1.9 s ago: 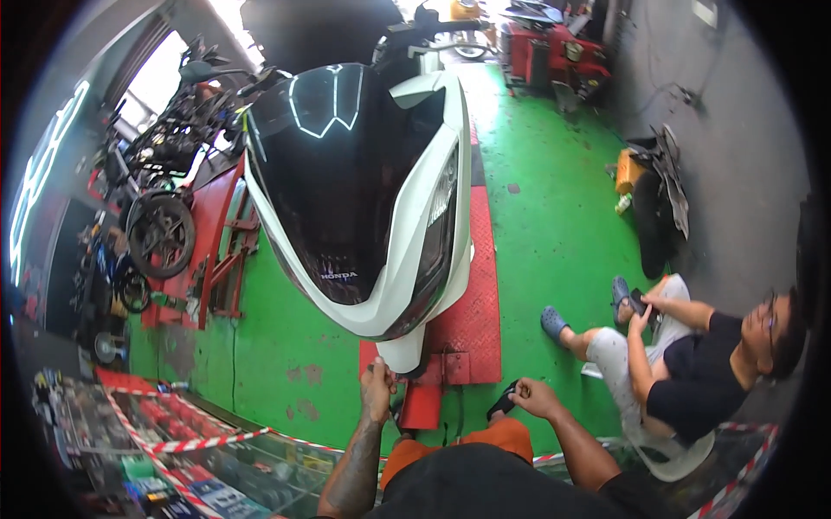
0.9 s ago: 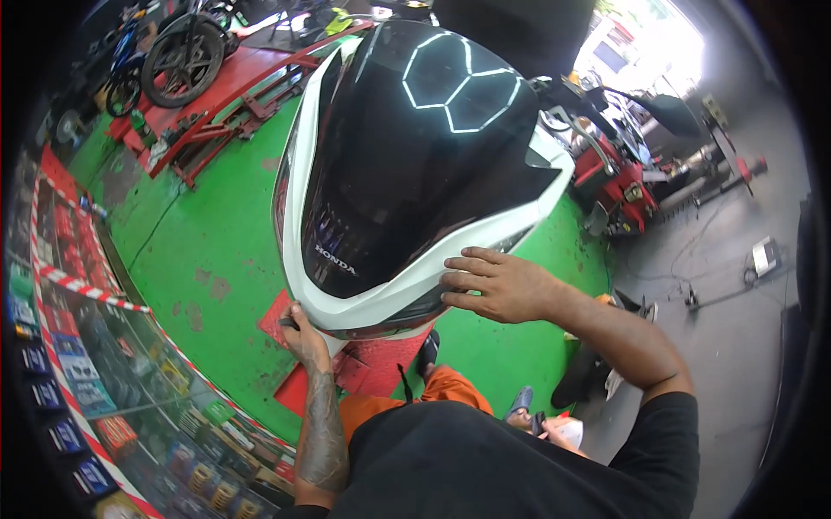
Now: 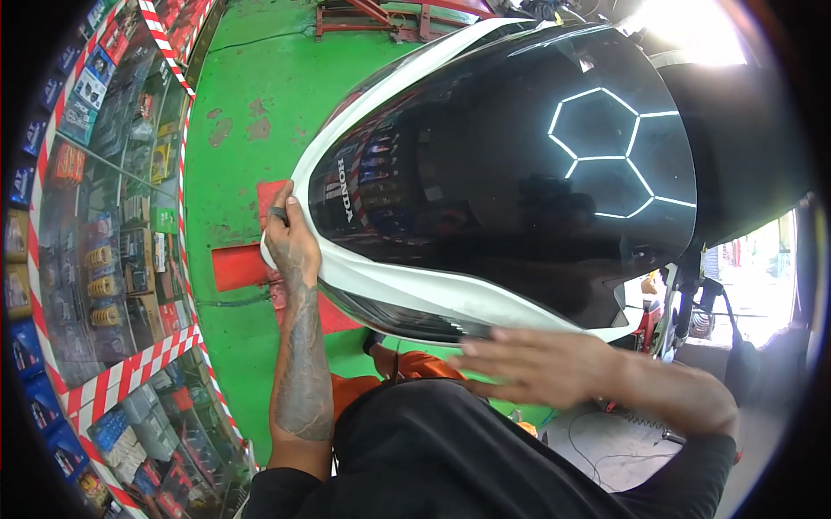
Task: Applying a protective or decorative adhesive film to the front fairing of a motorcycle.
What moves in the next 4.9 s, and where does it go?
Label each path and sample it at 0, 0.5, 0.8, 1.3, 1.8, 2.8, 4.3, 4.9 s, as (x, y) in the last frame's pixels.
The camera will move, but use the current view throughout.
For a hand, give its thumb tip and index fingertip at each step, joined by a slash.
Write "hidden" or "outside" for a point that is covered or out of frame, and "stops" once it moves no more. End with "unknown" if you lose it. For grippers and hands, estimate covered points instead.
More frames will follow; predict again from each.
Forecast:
small black pry tool: (278, 214) (267, 212) (262, 217) (262, 221) (269, 205) (266, 189) (253, 193) (248, 193)
left hand: (289, 199)/(289, 184) (277, 198)/(279, 186) (273, 205)/(281, 192) (269, 206)/(278, 197) (274, 196)/(280, 204) (274, 178)/(270, 202) (268, 180)/(261, 202) (261, 180)/(253, 205)
right hand: (498, 366)/(461, 346) (496, 388)/(456, 378) (434, 373)/(397, 338) (506, 391)/(472, 370) (390, 353)/(363, 317) (475, 356)/(447, 336) (412, 376)/(374, 355) (449, 361)/(416, 327)

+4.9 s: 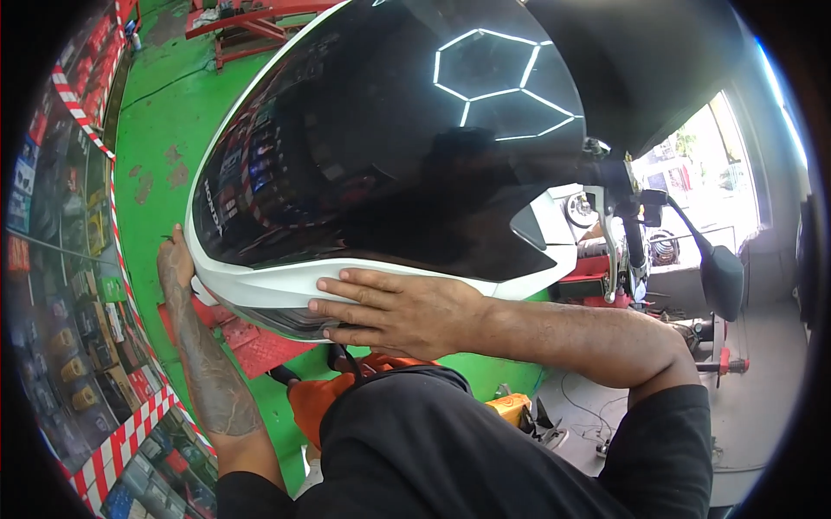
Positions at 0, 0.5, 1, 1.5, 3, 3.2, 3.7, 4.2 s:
small black pry tool: (168, 239) (163, 242) (161, 245) (160, 250) (174, 155) (226, 77) outside outside
left hand: (175, 223)/(177, 249) (172, 226)/(171, 249) (172, 228)/(172, 251) (169, 233)/(174, 258) (183, 156)/(190, 154) (241, 79)/(251, 75) (348, 5)/(352, 6) outside
right hand: (375, 356)/(329, 329) (523, 316)/(553, 223) (509, 317)/(518, 217) (506, 334)/(521, 256) (504, 291)/(528, 289) (496, 301)/(519, 299) (490, 301)/(507, 303) (539, 293)/(525, 314)

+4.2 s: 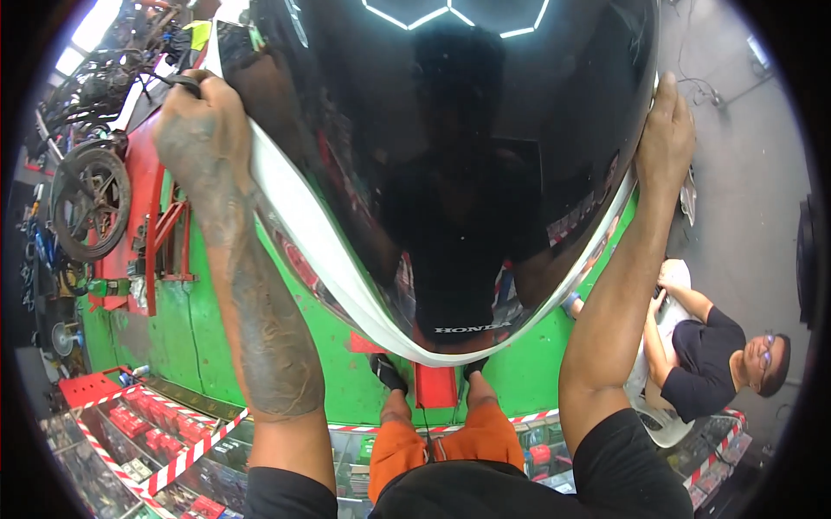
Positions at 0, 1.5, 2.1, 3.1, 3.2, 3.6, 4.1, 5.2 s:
small black pry tool: (184, 83) hidden (278, 317) hidden hidden hidden hidden hidden
left hand: (201, 79)/(206, 80) (232, 74)/(231, 79) (282, 310)/(281, 289) (461, 385)/(462, 380) (464, 383)/(468, 379) (472, 378)/(482, 376) (480, 386)/(476, 380) (464, 376)/(466, 374)
right hand: (666, 75)/(653, 90) (677, 82)/(669, 83) (627, 164)/(654, 127) (448, 333)/(436, 359) (455, 332)/(438, 356) (493, 355)/(482, 352) (489, 353)/(477, 344) (496, 331)/(479, 330)

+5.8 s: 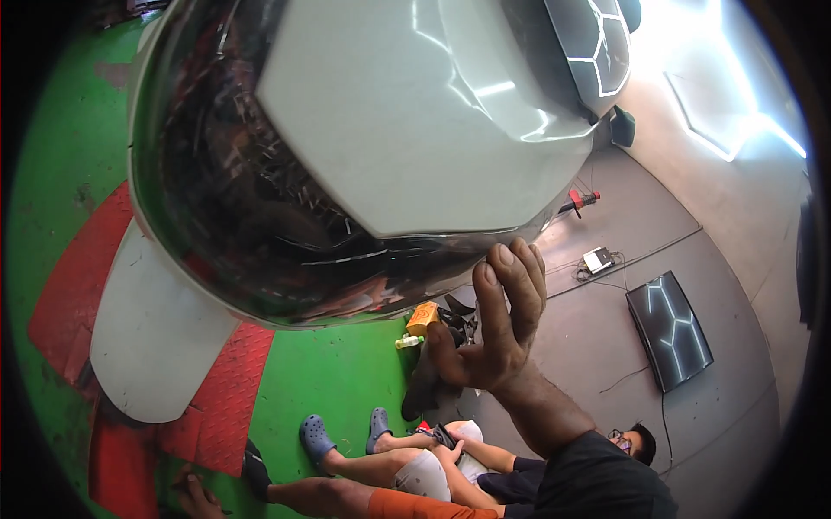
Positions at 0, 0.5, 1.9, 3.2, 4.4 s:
left hand: (188, 473)/(197, 484) (174, 476)/(177, 469) (125, 510)/(122, 492) unknown
right hand: (433, 325)/(460, 269) (362, 302)/(413, 159) (344, 302)/(344, 198) unknown

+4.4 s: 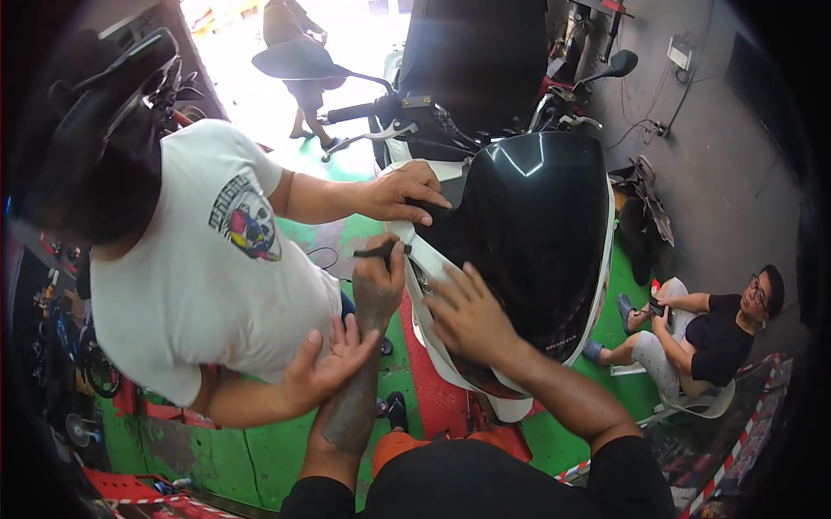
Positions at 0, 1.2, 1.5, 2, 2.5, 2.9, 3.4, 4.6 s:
small black pry tool: (378, 250) (440, 475) (456, 501) (516, 476) (569, 446) (567, 462) (576, 379) (556, 391)
left hand: (398, 248)/(399, 248) (439, 482)/(436, 477) (449, 500)/(453, 494) (508, 486)/(509, 479) (574, 458)/(567, 457) (570, 457)/(568, 466) (573, 373)/(567, 368) (543, 390)/(545, 385)
right hand: (437, 327)/(434, 304) (601, 416)/(602, 408) (580, 419)/(576, 414) (599, 378)/(596, 372) (606, 388)/(604, 383) (626, 338)/(620, 339) (615, 246)/(611, 256) (619, 268)/(608, 293)

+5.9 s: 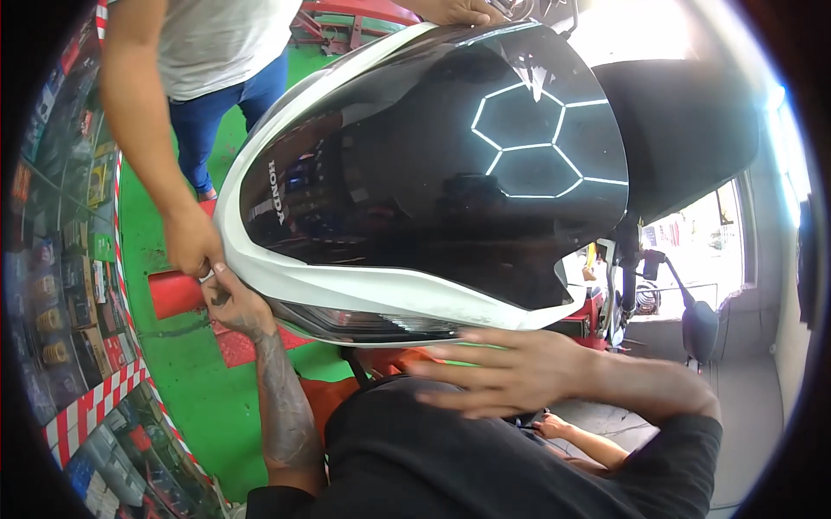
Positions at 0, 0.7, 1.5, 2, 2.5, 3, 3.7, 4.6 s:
left hand: (220, 264)/(231, 277) (213, 266)/(201, 266) (202, 302)/(181, 288) (172, 406)/(163, 393) (101, 322)/(103, 320) (87, 164)/(94, 161) (237, 75)/(236, 75) (270, 35)/(238, 61)
right hand: (459, 413)/(418, 387) (480, 418)/(439, 388) (353, 408)/(344, 392) (268, 392)/(260, 372) (193, 352)/(198, 340) (194, 347)/(206, 350) (212, 307)/(221, 313) (237, 273)/(240, 299)

